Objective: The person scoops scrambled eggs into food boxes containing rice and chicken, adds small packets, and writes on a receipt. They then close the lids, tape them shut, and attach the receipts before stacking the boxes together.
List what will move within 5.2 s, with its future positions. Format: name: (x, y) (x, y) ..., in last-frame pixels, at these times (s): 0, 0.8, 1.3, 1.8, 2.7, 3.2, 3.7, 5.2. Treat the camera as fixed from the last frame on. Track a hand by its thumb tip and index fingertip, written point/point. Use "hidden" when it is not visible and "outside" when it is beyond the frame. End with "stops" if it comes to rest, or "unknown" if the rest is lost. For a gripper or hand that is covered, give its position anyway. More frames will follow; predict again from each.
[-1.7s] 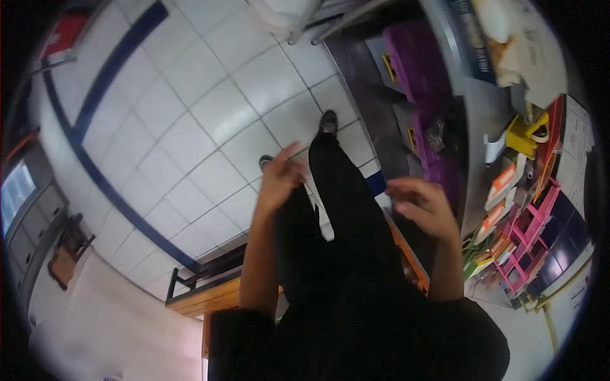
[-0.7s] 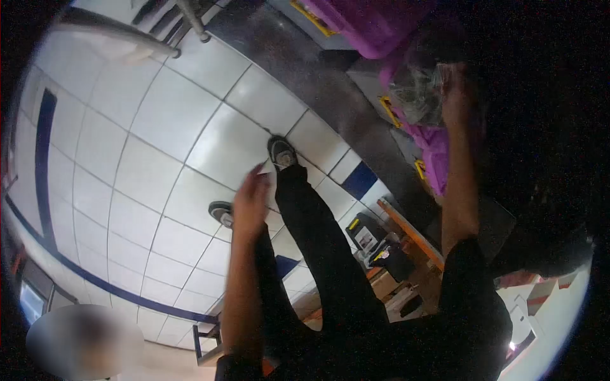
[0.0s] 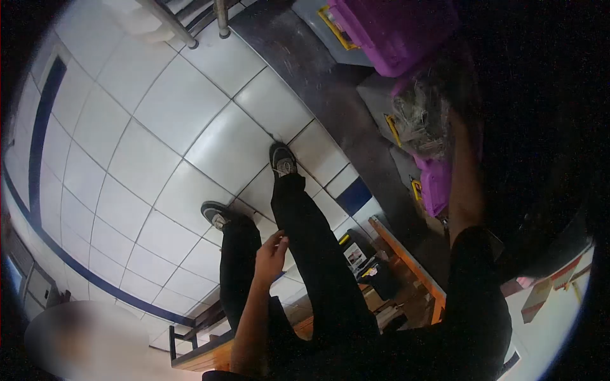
large clear bag of green packets: (426, 110) (438, 127) (438, 127) hidden hidden hidden hidden hidden
left hand: (287, 239)/(283, 233) (279, 257)/(278, 251) (290, 301)/(293, 285) outside/(274, 375) unknown
right hand: (458, 98)/(460, 94) (500, 174)/(496, 164) (440, 272)/(436, 261) unknown

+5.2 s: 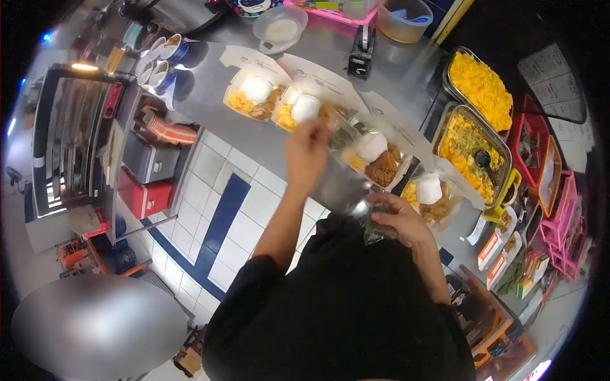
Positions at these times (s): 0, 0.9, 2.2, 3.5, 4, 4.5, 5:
bunch of small green packets: (377, 221) (333, 173) hidden hidden hidden hidden hidden
left hand: (333, 131)/(329, 129) (324, 160)/(327, 158) unknown
right hand: (375, 216)/(368, 199) (333, 167)/(329, 156) (565, 218)/(572, 213) (568, 240)/(567, 242) (544, 217)/(545, 216) (546, 213)/(547, 211) (548, 228)/(550, 224)

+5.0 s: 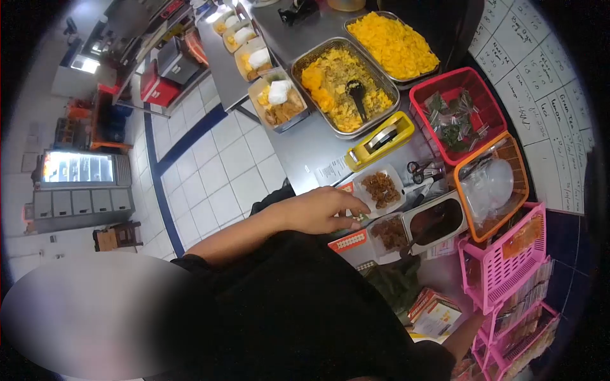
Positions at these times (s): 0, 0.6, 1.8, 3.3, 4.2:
bunch of brown sauce packets: hidden (470, 315) (246, 92) (219, 48) hidden
orange-lidded box of rice and chicken: (279, 99) (279, 99) (279, 99) (279, 99) (287, 114)
left hand: (356, 228)/(366, 214) (340, 232)/(357, 221) (235, 86)/(236, 87) (212, 48)/(218, 39) (251, 80)/(254, 80)
right hand: (481, 285)/(488, 285) (454, 325)/(468, 310) (244, 103)/(249, 97) (218, 57)/(224, 49) (293, 140)/(299, 148)

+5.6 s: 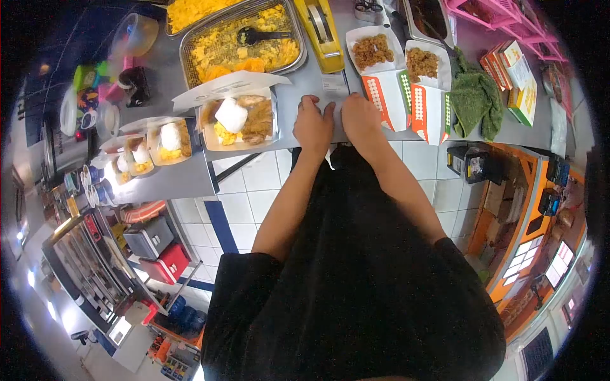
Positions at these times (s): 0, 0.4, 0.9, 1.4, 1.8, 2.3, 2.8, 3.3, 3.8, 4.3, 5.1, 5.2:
purple pen: (347, 86) (342, 116) (302, 127) (310, 124) (316, 120) (320, 118) (305, 113) (312, 116) (335, 92) stops
left hand: (331, 106)/(315, 101) (329, 111)/(315, 106) (313, 118)/(313, 118) (321, 115)/(318, 116) (321, 109)/(318, 110) (325, 107)/(322, 107) (315, 106)/(312, 100) (314, 117)/(312, 108) (165, 117)/(154, 106) (208, 139)/(204, 125) (211, 129)/(215, 129) (214, 130)/(218, 131)
right hand: (350, 109)/(351, 107) (348, 144)/(354, 134) (337, 134)/(336, 115) (341, 138)/(335, 119) (343, 138)/(336, 120) (344, 138)/(337, 121) (343, 138)/(337, 120) (342, 138)/(336, 121) (245, 98)/(238, 72) (260, 135)/(254, 112) (257, 120)/(272, 107) (253, 117)/(269, 111)

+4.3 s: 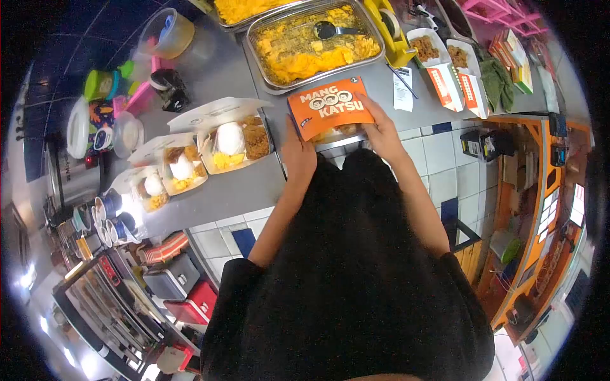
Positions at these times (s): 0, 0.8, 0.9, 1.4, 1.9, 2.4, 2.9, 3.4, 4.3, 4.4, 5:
orange-lidded box of rice and chicken: (235, 143) (235, 143) (235, 143) (235, 143) (235, 143) (235, 143) (235, 143) (235, 143) (234, 141) (234, 138) (224, 154)
left hand: (302, 127)/(294, 113) (303, 117)/(297, 121) (306, 118)/(299, 123) (305, 118)/(302, 117) (317, 135)/(318, 97) (377, 101)/(368, 82) (408, 51)/(407, 51) (359, 110)/(367, 114) (219, 180)/(218, 177) (212, 178)/(207, 169) (192, 156)/(178, 136)
right hand: (363, 119)/(359, 95) (365, 101)/(363, 95) (363, 98)/(363, 97) (367, 101)/(364, 106) (364, 128)/(340, 96) (356, 137)/(339, 110) (352, 130)/(337, 110) (355, 127)/(341, 105) (269, 150)/(277, 130) (262, 145)/(269, 125) (243, 129)/(233, 102)

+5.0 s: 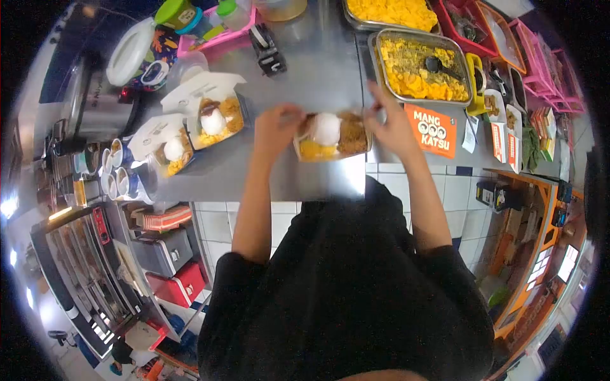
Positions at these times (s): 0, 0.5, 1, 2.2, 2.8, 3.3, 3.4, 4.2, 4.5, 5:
orange-lidded box of rice and chicken: (331, 134) (327, 142) (320, 144) (322, 138) (322, 110) (323, 104) (321, 104) (375, 107) (433, 125) (433, 132)
orange-lidded box of rice and chicken: (216, 119) (216, 119) (216, 119) (216, 119) (216, 119) (216, 119) (216, 119) (215, 115) (235, 118) (297, 128)
left hand: (300, 123)/(285, 97) (307, 153)/(294, 139) (299, 139)/(294, 136) (314, 160)/(316, 125) (263, 52)/(267, 56) (291, 97)/(293, 104) (313, 120)/(315, 129) (248, 111)/(233, 114) (272, 120)/(266, 121) (257, 105)/(250, 79)
right hand: (373, 120)/(376, 91) (352, 145)/(351, 131) (345, 144)/(345, 134) (345, 158)/(326, 134) (339, 138)/(329, 111) (335, 134)/(326, 107) (334, 133)/(325, 106) (381, 142)/(379, 98) (433, 152)/(435, 118) (319, 121)/(320, 88)

